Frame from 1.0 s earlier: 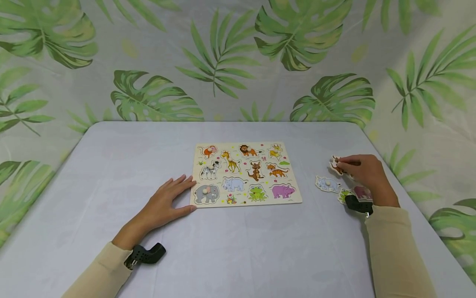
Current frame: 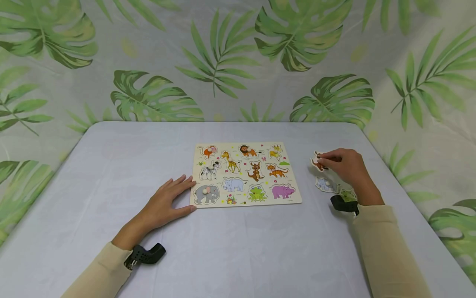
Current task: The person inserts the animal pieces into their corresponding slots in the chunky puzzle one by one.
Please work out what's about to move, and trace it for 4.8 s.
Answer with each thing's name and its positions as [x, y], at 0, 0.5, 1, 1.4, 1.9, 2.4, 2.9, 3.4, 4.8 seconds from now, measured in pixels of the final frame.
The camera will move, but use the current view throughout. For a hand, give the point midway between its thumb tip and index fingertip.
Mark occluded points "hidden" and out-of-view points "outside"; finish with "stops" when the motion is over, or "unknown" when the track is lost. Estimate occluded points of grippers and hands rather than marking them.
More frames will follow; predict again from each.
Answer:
brown kangaroo puzzle piece: [319, 162] [309, 162] [303, 162] [298, 162] [294, 164] [286, 162] [273, 161] [264, 160] [256, 170]
right hand: [322, 159] [312, 159] [305, 160] [302, 158] [297, 161] [289, 159] [276, 157] [267, 157] [259, 165]

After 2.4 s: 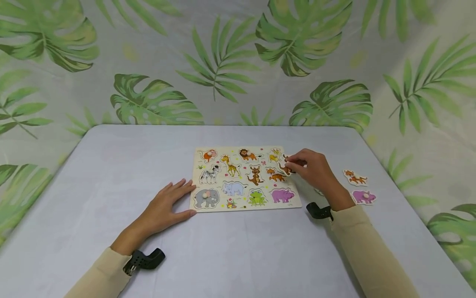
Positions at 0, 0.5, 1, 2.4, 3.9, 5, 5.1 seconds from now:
brown kangaroo puzzle piece: [286, 166] [273, 165] [264, 165] [256, 174] stops
right hand: [289, 163] [276, 162] [267, 162] [259, 169] [256, 172] stops

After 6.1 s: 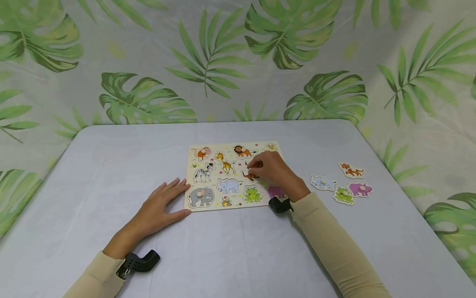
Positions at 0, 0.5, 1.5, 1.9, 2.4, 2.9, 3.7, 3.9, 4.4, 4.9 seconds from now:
right hand: [251, 169] [254, 167] [276, 158] [290, 159] [305, 155] [317, 153] [334, 153] [337, 154] [346, 159] [352, 163]

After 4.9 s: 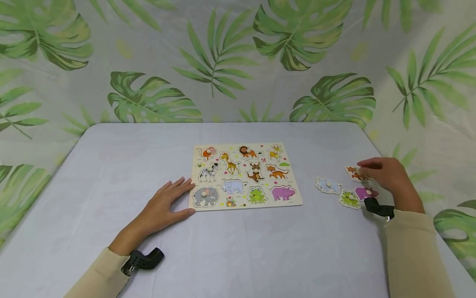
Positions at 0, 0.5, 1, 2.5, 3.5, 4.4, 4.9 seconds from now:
orange tiger puzzle piece: [357, 174] [357, 174] [356, 174] [340, 167] [317, 166] [302, 168] [293, 170]
right hand: [359, 167] [359, 170] [359, 173] [343, 166] [321, 165] [306, 167] [298, 169]

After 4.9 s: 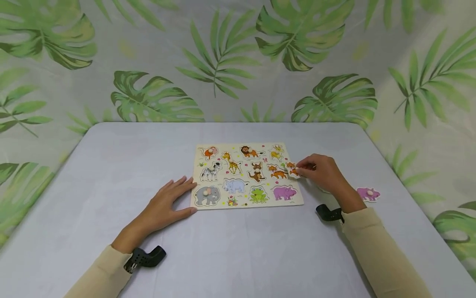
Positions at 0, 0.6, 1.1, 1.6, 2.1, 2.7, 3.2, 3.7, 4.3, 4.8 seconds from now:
orange tiger puzzle piece: [295, 170] [282, 161] [280, 164] [277, 169] stops
right hand: [299, 169] [288, 162] [286, 165] [282, 168] [282, 170] [281, 171] [280, 171] [281, 172] [281, 170] [290, 167]

